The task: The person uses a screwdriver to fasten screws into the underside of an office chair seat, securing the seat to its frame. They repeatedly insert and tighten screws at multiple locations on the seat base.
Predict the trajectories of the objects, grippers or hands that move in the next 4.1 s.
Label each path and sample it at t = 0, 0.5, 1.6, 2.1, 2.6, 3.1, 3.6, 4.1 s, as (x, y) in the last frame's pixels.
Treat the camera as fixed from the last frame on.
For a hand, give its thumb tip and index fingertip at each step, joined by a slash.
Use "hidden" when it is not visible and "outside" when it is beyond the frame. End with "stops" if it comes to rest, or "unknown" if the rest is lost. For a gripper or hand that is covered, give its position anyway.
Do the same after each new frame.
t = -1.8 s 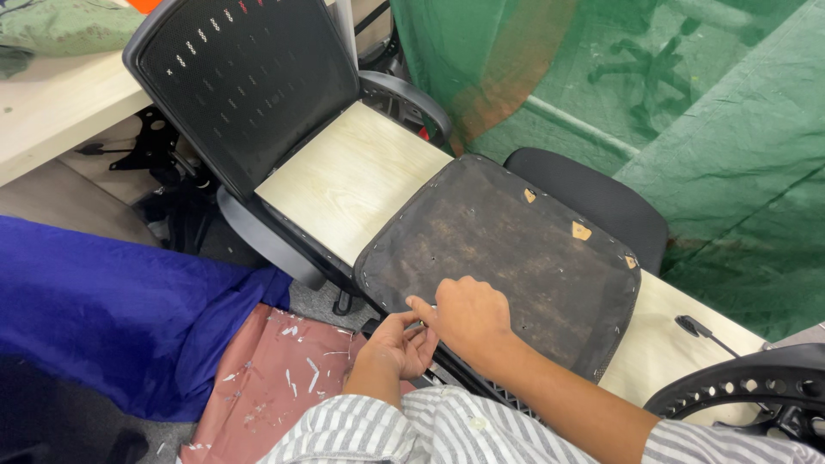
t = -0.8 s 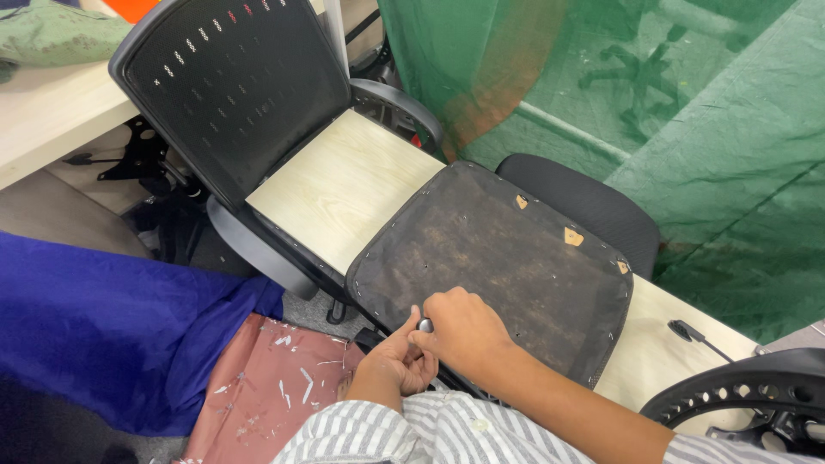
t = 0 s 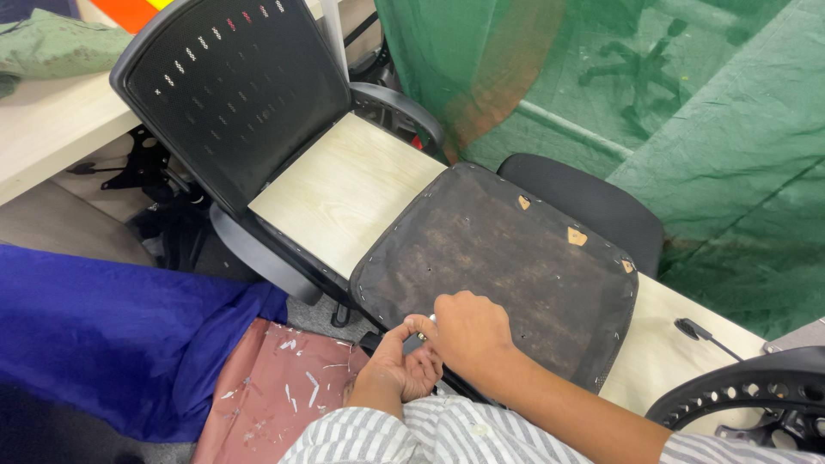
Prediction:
screwdriver with dark handle and silver cap: (431, 321) (422, 323) (436, 312) (431, 303) (437, 304) (435, 306) (434, 315) (445, 307)
left hand: (413, 321)/(438, 340) (418, 313)/(430, 344) (444, 323)/(430, 316) (436, 324)/(418, 290) (428, 329)/(426, 297) (433, 334)/(426, 309) (443, 331)/(432, 320) (437, 326)/(433, 291)
right hand: (411, 327)/(453, 327) (433, 337)/(430, 322) (424, 300)/(461, 308) (447, 312)/(414, 285) (444, 311)/(446, 292) (433, 303)/(454, 285) (427, 301)/(463, 307) (451, 318)/(434, 298)

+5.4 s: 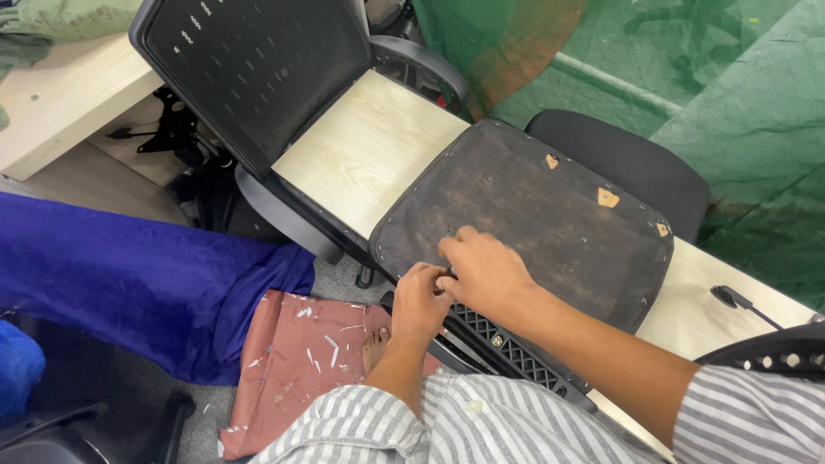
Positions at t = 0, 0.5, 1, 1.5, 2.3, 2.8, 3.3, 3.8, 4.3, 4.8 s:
left hand: (451, 284)/(448, 272) (448, 294)/(446, 264) (460, 300)/(454, 288) (454, 293)/(448, 272) (456, 286)/(450, 266) (460, 281)/(447, 275) (454, 282)/(444, 264) (452, 285)/(449, 265) (459, 288)/(452, 277) (455, 294)/(454, 281)
right hand: (440, 284)/(452, 263) (459, 292)/(465, 267) (433, 282)/(467, 273) (429, 278)/(460, 261) (445, 273)/(465, 260) (438, 257)/(463, 264) (440, 272)/(456, 249) (450, 273)/(465, 256) (439, 265)/(467, 259) (430, 276)/(463, 271)

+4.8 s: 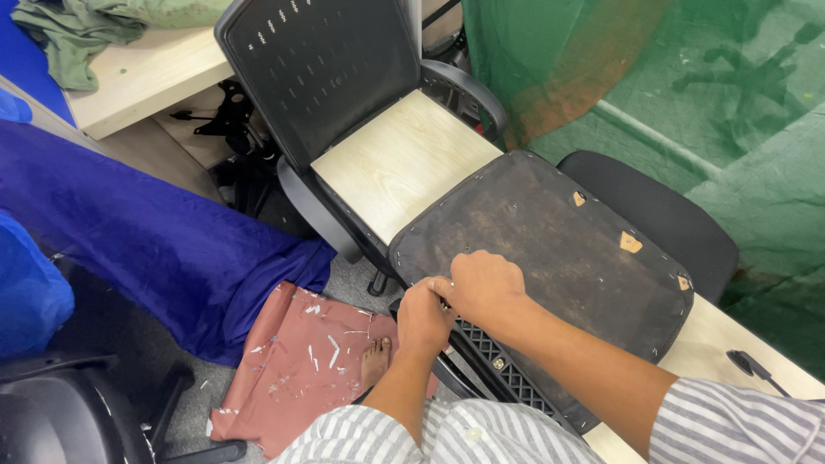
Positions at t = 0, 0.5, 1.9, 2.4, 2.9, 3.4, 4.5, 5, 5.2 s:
screwdriver with dark handle and silver cap: (445, 300) (445, 289) (446, 292) (436, 290) (426, 303) (427, 293) (429, 311) (423, 310) (421, 310)
left hand: (456, 309)/(457, 297) (448, 303)/(452, 283) (450, 306)/(450, 285) (440, 297)/(439, 286) (433, 319)/(430, 301) (437, 316)/(428, 306) (395, 337)/(412, 318) (407, 340)/(410, 317) (427, 331)/(427, 309)
right hand: (434, 286)/(468, 288) (447, 299)/(456, 285) (451, 308)/(451, 291) (435, 302)/(449, 288) (418, 311)/(441, 308) (418, 288)/(444, 300) (416, 325)/(437, 309) (411, 294)/(448, 304) (421, 286)/(442, 312)

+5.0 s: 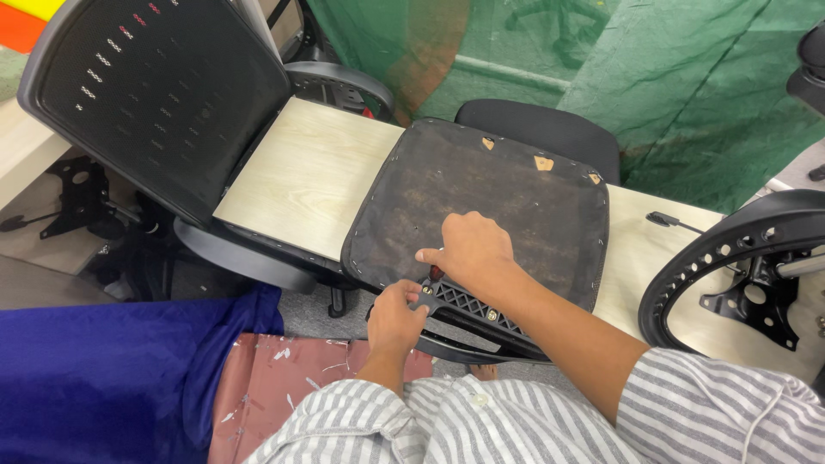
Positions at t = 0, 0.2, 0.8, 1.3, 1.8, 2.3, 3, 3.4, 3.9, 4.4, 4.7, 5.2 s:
screwdriver with dark handle and silver cap: (436, 271) (434, 272) (429, 267) (436, 267) (425, 274) (424, 267) (429, 276) (419, 278) (416, 281) (421, 282) (425, 278) (417, 288)
left hand: (425, 312)/(417, 291) (441, 292)/(431, 274) (434, 275)/(432, 261) (441, 286)/(435, 255) (440, 275)/(432, 263) (441, 273)/(431, 264) (445, 277)/(435, 262) (427, 276)/(426, 268) (433, 280)/(422, 278) (435, 286)/(426, 274) (433, 288)/(431, 270) (423, 287)/(422, 279)
right hand: (419, 261)/(454, 256) (425, 250)/(451, 266) (434, 276)/(437, 266) (443, 265)/(455, 253) (419, 260)/(441, 252) (437, 273)/(428, 262) (432, 264)/(446, 258) (426, 279)/(430, 262) (431, 287)/(423, 277) (428, 267)/(449, 260) (430, 289)/(424, 261) (431, 285)/(427, 281)

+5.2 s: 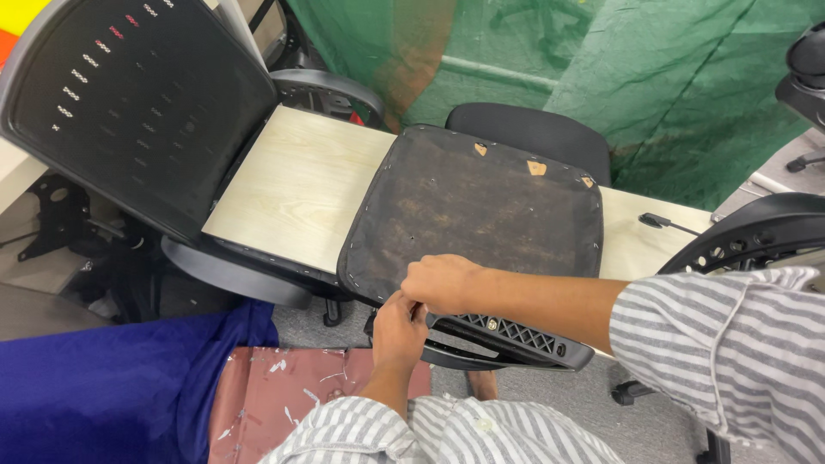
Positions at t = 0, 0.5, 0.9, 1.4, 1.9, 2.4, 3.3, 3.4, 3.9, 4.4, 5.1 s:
left hand: (422, 305)/(421, 296) (428, 294)/(421, 297) (418, 296)/(446, 294) (416, 299)/(431, 310) (423, 285)/(434, 307) (425, 292)/(440, 303) (429, 276)/(431, 307) (425, 270)/(429, 306) (416, 282)/(425, 298) (432, 289)/(432, 298) (430, 284)/(441, 299)
right hand: (431, 304)/(427, 299) (424, 298)/(429, 288) (426, 306)/(426, 289) (431, 326)/(433, 321) (421, 300)/(420, 291) (432, 309)/(422, 286) (436, 311)/(439, 292) (430, 297)/(432, 282) (431, 306)/(412, 284) (448, 304)/(449, 300) (427, 307)/(437, 285)

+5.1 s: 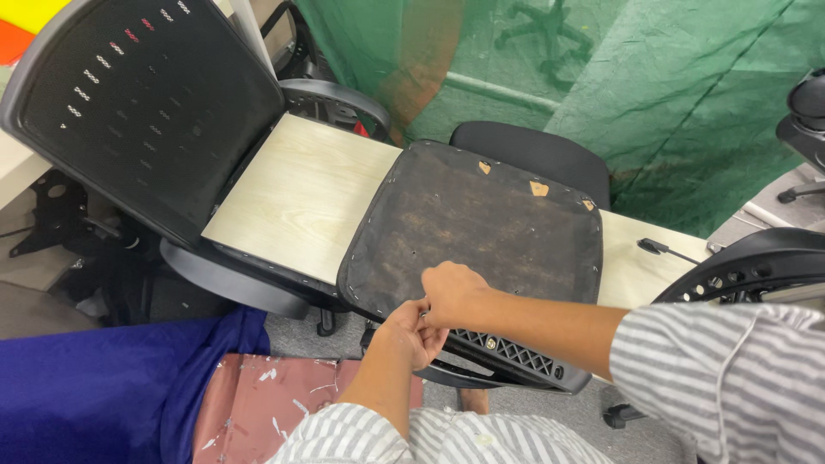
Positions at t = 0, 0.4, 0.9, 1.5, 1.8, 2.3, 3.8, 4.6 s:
left hand: (432, 296)/(442, 312) (428, 300)/(429, 314) (421, 298)/(431, 311) (426, 308)/(424, 320) (428, 311)/(431, 321) (428, 301)/(435, 320) (421, 300)/(419, 312) (429, 320)/(423, 319)
right hand: (430, 320)/(440, 298) (442, 319)/(442, 316) (424, 321)/(427, 303) (441, 338)/(435, 324) (444, 334)/(447, 330) (436, 327)/(436, 315) (430, 334)/(424, 321) (422, 326)/(428, 311)

